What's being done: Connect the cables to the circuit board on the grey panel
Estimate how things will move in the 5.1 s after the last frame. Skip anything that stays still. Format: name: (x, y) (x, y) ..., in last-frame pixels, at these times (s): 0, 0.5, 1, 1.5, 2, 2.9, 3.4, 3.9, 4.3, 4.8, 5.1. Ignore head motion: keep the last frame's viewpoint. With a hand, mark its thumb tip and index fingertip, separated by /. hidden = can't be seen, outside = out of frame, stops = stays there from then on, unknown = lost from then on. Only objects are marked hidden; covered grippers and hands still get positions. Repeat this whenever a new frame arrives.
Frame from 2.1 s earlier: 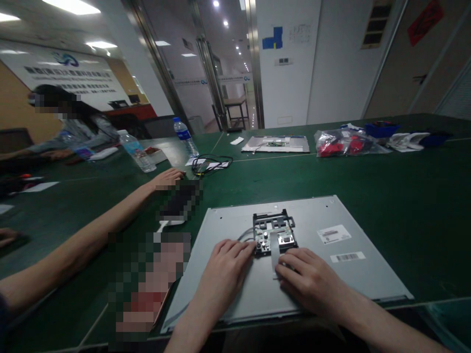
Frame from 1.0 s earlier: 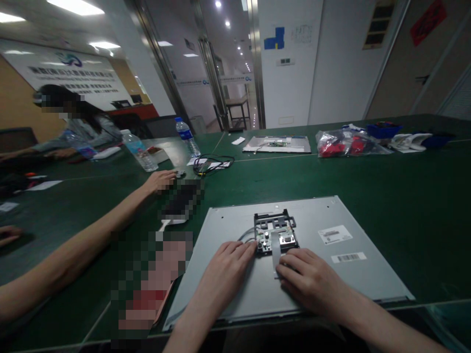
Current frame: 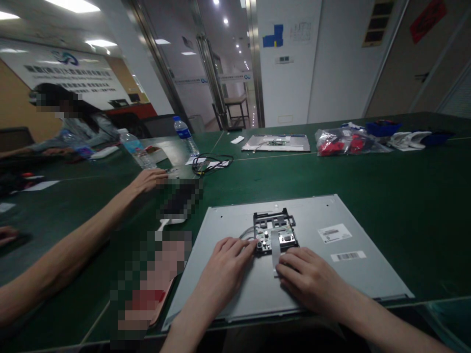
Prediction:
grey wire harness with white plugs: (243, 234) (243, 233) (244, 233) (244, 232) (225, 262) stops
left hand: (245, 257)/(260, 244) (251, 258)/(261, 242) (252, 255)/(260, 240) (252, 256)/(260, 241) (253, 256)/(257, 242) (260, 261)/(268, 251) (277, 277)/(281, 271) (281, 291)/(278, 287) (281, 292)/(281, 287) (283, 297)/(281, 293) (280, 293)/(282, 290)
right hand: (283, 278)/(275, 272) (285, 274)/(279, 266) (290, 279)/(290, 280) (296, 279)/(289, 283) (289, 278)/(281, 270) (281, 292)/(268, 273) (287, 277)/(275, 265) (274, 258)/(265, 243) (277, 259)/(265, 242) stops

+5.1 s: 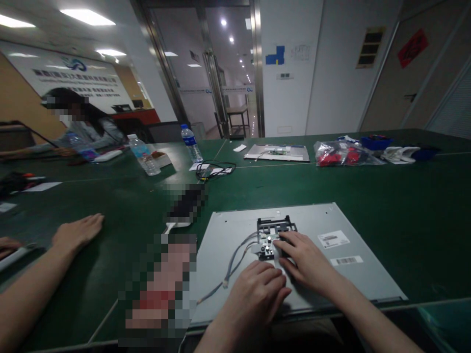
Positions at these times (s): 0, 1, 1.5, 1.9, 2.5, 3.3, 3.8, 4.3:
left hand: (287, 289)/(289, 287) (285, 286)/(291, 277) (285, 286)/(288, 282) (285, 287)/(289, 283) (285, 286)/(288, 283) (285, 286)/(289, 280) (285, 285)/(288, 281) (284, 286)/(286, 285)
right hand: (285, 258)/(273, 243) (284, 258)/(273, 241) (283, 257)/(275, 242) (283, 257)/(274, 243) (284, 253)/(275, 242) (289, 248)/(280, 242) (290, 248)/(281, 237) (283, 257)/(274, 247)

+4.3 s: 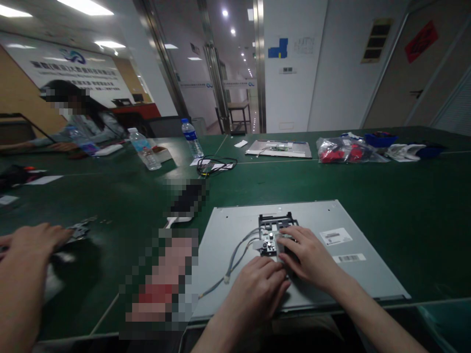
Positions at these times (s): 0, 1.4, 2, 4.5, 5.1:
grey metal display panel: (287, 256) (291, 253) (358, 239) (387, 242) (329, 248)
circuit board in black bracket: (279, 235) (285, 235) (344, 222) (373, 228) (320, 231)
flat grey ribbon cable: (280, 250) (287, 256) (287, 256) (357, 248) (290, 260)
right hand: (285, 254)/(276, 243) (349, 287)/(340, 257) (413, 258)/(407, 241) (357, 264)/(353, 249) (291, 273)/(288, 255)

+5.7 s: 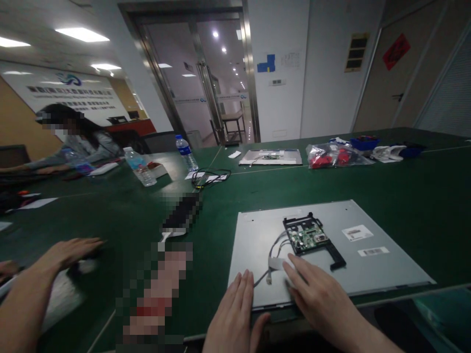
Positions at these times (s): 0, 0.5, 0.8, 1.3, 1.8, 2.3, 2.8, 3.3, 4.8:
grey metal display panel: (313, 250) (296, 253) (293, 252) stops
circuit board in black bracket: (306, 235) (287, 239) stops
flat grey ribbon cable: (279, 264) (266, 268) (266, 268) (266, 268) (256, 257) (272, 249) (276, 265) (279, 266) (290, 257)
grey wire harness with white plugs: (271, 257) (271, 257) (271, 257) (256, 251) (249, 257) (249, 257) (256, 241) (257, 241) (244, 264)
left hand: (264, 315)/(257, 275) (242, 303)/(227, 277) (245, 300)/(230, 279) (261, 279)/(260, 263) (270, 280)/(283, 272) (275, 280)/(289, 268) (264, 260)/(265, 246) (265, 262)/(271, 254) (292, 285)/(298, 274)
right hand: (298, 284)/(284, 263) (333, 281)/(326, 249) (332, 277)/(326, 247) (325, 268)/(318, 245) (305, 268)/(307, 268) (304, 270)/(306, 270) (304, 270)/(306, 269) (304, 270)/(306, 269) (297, 268)/(288, 262)

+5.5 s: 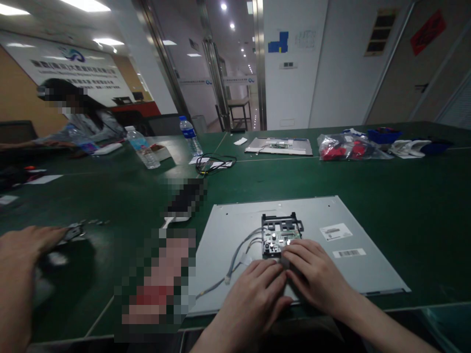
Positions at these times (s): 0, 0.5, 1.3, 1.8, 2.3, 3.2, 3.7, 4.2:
flat grey ribbon cable: (284, 263) (281, 252) (282, 246) (283, 247) stops
left hand: (288, 296)/(293, 280) (288, 297)/(294, 277) (289, 297)/(294, 277) (289, 296)/(294, 278) (290, 294)/(294, 279) (283, 284)/(293, 274) (284, 288)/(293, 269) (284, 288)/(292, 269)
right hand: (291, 270)/(280, 256) (291, 268)/(279, 253) (292, 269)/(278, 247) stops

